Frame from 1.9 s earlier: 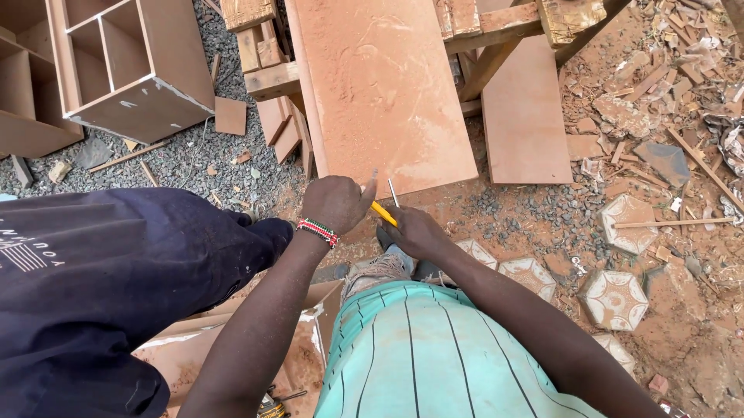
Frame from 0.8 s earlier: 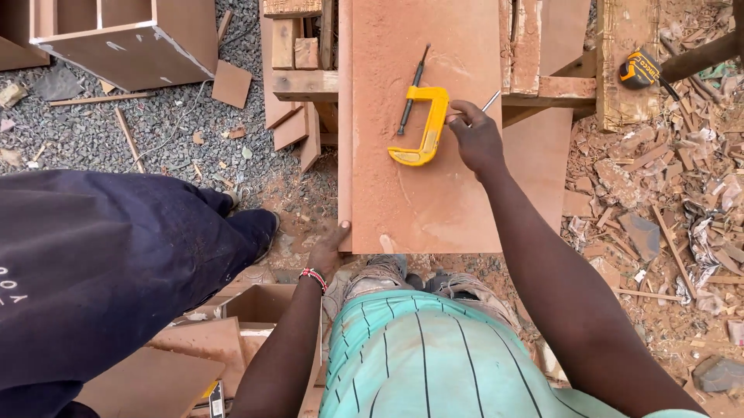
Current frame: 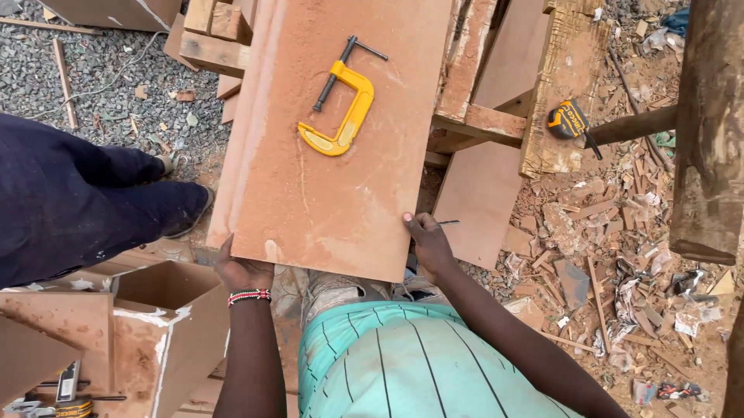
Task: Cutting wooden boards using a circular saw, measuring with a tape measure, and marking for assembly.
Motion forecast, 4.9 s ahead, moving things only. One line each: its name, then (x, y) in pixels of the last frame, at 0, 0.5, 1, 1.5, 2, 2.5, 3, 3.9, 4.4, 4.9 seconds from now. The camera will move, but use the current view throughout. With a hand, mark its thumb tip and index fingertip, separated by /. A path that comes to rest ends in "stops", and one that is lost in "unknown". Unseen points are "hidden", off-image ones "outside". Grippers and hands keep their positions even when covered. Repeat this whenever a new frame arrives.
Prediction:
dusty brown MDF board: (345, 134) (452, 144) (492, 137) (436, 186) stops
pale pink MDF board: (249, 122) (306, 141) (320, 146) (320, 144) (327, 140) stops
yellow and black tape measure: (566, 121) (566, 121) (566, 121) (568, 115) (620, 107) (358, 240) (290, 281) (409, 276) (416, 277) (415, 276)
striped pencil: (448, 222) (523, 245) (556, 240) (620, 95) (615, 78) (400, 199) (254, 203) hidden hidden hidden
left hand: (232, 233)/(246, 221) (227, 234)/(228, 241) (235, 234)/(235, 241) (246, 246)/(237, 245) (221, 290)/(218, 289) (367, 229)/(361, 209) (267, 265)/(291, 260) (381, 270)/(390, 275) (382, 270)/(394, 268) (380, 267)/(391, 261)
right hand: (410, 214)/(407, 226) (514, 216)/(514, 225) (545, 213)/(544, 218) (559, 130)/(575, 99) (587, 122)/(614, 119) (360, 280)/(349, 217) (261, 258)/(265, 255) unknown

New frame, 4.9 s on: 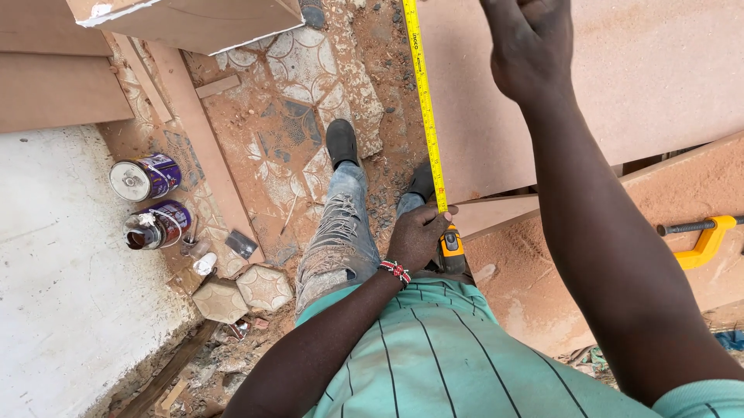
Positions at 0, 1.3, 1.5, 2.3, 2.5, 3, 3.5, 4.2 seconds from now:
striped pencil: hidden (515, 177) (484, 179) (486, 215) stops
right hand: outside (499, 191)/(498, 183) (499, 197)/(493, 182) (464, 199)/(468, 192) (463, 198)/(468, 193) stops

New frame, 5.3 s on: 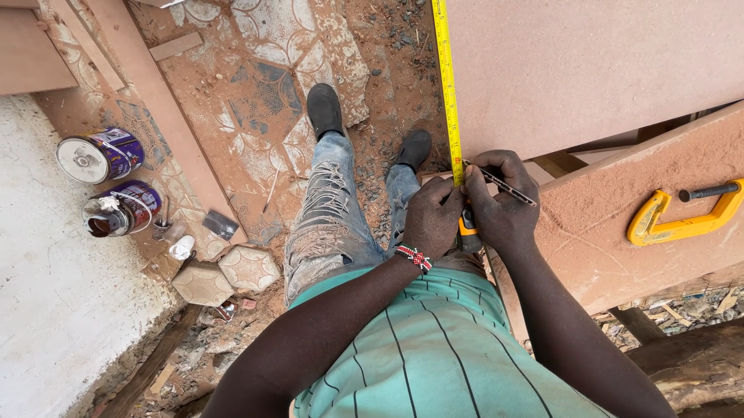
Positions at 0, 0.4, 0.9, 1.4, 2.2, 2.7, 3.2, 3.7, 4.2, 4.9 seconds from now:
yellow and black tape measure: (468, 229) (467, 228) (467, 229) (467, 229) (469, 230) (468, 229) (469, 228) (467, 228) (467, 228) (424, 222)
striped pencil: (502, 185) (502, 183) (501, 183) (503, 184) (500, 185) (503, 186) (502, 184) (500, 185) (501, 185) (709, 293)
left hand: (458, 179)/(469, 190) (459, 178)/(469, 190) (459, 176)/(470, 187) (460, 177)/(470, 185) (460, 178)/(471, 184) (460, 179)/(469, 187) (458, 179)/(469, 187) (458, 178)/(469, 189) (458, 177)/(468, 187) (426, 176)/(436, 190)
right hand: (475, 162)/(477, 159) (475, 162)/(477, 159) (476, 162)/(478, 159) (476, 162)/(477, 160) (475, 167)/(482, 164) (475, 167)/(483, 165) (476, 165)/(484, 163) (476, 166)/(483, 164) (476, 165)/(482, 163) (718, 262)/(711, 249)

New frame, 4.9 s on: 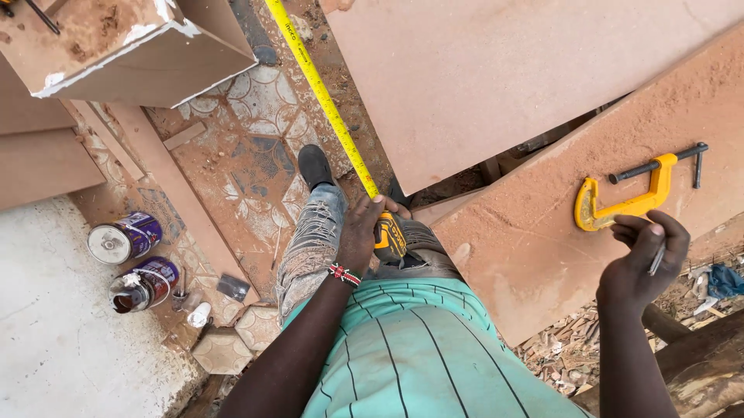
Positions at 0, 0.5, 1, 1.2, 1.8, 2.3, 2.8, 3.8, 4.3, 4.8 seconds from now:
yellow C-clamp: (634, 193) (634, 193) (634, 193) (634, 193) (634, 193) (612, 160) (544, 220) (414, 242) (404, 236) (410, 239)
dusty brown MDF board: (604, 197) (606, 193) (603, 172) (590, 160) (602, 149) (554, 165) stops
pale pink MDF board: (506, 70) (490, 77) (474, 61) (436, 52) stops
yellow and black tape measure: (389, 238) (398, 227) (384, 226) (383, 232) (390, 233) (388, 232) (373, 219) (354, 233) stops
striped pencil: (657, 259) (593, 322) (583, 307) (570, 297) (614, 226) (655, 159) (586, 190) (441, 256) (420, 258) (460, 282)
left hand: (382, 198)/(396, 210) (404, 179)/(403, 196) (405, 184)/(403, 196) (421, 197)/(407, 201) (420, 195)/(407, 203) (418, 194)/(405, 201) (415, 194)/(398, 204) (402, 219)/(402, 214) (399, 210)/(394, 217) (401, 215)/(399, 214)
right hand: (652, 228)/(648, 218) (590, 289)/(569, 282) (581, 274)/(555, 276) (571, 261)/(543, 278) (574, 262)/(564, 277) (623, 160)/(655, 156) (558, 232)/(552, 230) (417, 248)/(436, 238) (405, 240)/(417, 242) (448, 246)/(467, 252)

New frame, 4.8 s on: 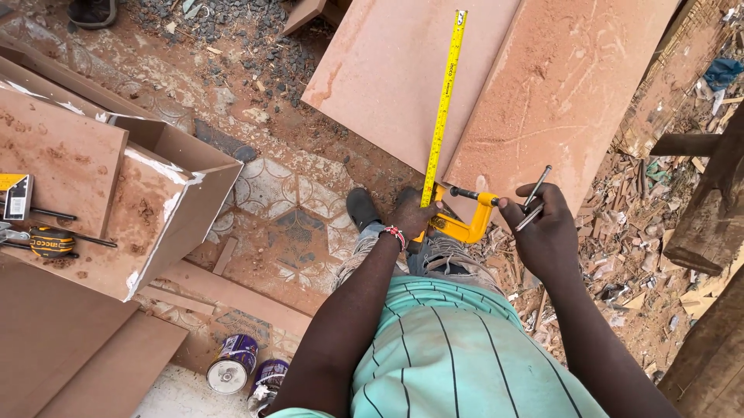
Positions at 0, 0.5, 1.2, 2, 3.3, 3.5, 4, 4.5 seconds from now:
yellow C-clamp: (468, 214) (470, 219) (463, 215) (465, 197) stops
striped pencil: (529, 218) (502, 275) (492, 261) (526, 215) (537, 172) (500, 197) (523, 149) (523, 177)
left hand: (440, 201)/(437, 201) (445, 206)/(437, 199) (453, 182)/(445, 197) stops
right hand: (503, 200)/(518, 195) (507, 264)/(487, 248) (485, 251)/(478, 248) (531, 211)/(515, 209) (513, 187)/(548, 179) (511, 167)/(512, 210) (508, 170)/(524, 201) (502, 195)/(543, 182)

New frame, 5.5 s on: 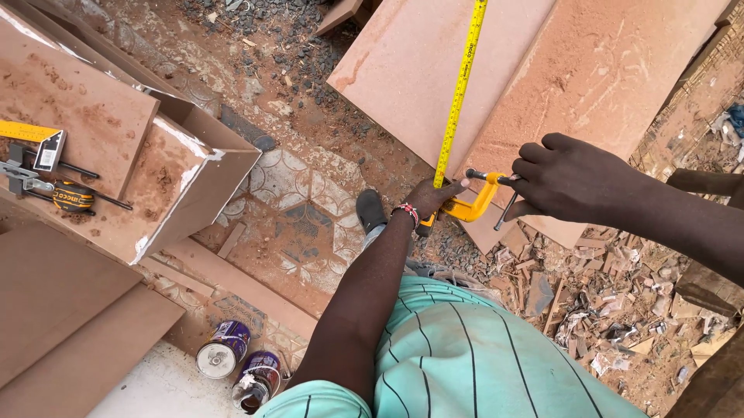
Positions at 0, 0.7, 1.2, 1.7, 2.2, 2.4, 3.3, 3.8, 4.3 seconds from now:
yellow and black tape measure: (427, 222) (397, 207) outside outside outside outside outside outside outside
striped pencil: (507, 211) (513, 143) outside outside outside outside outside outside outside
left hand: (468, 181)/(456, 197) (450, 170)/(433, 180) outside outside outside outside outside outside outside
right hand: (507, 213)/(527, 187) (503, 154)/(522, 211) outside outside outside outside outside outside outside

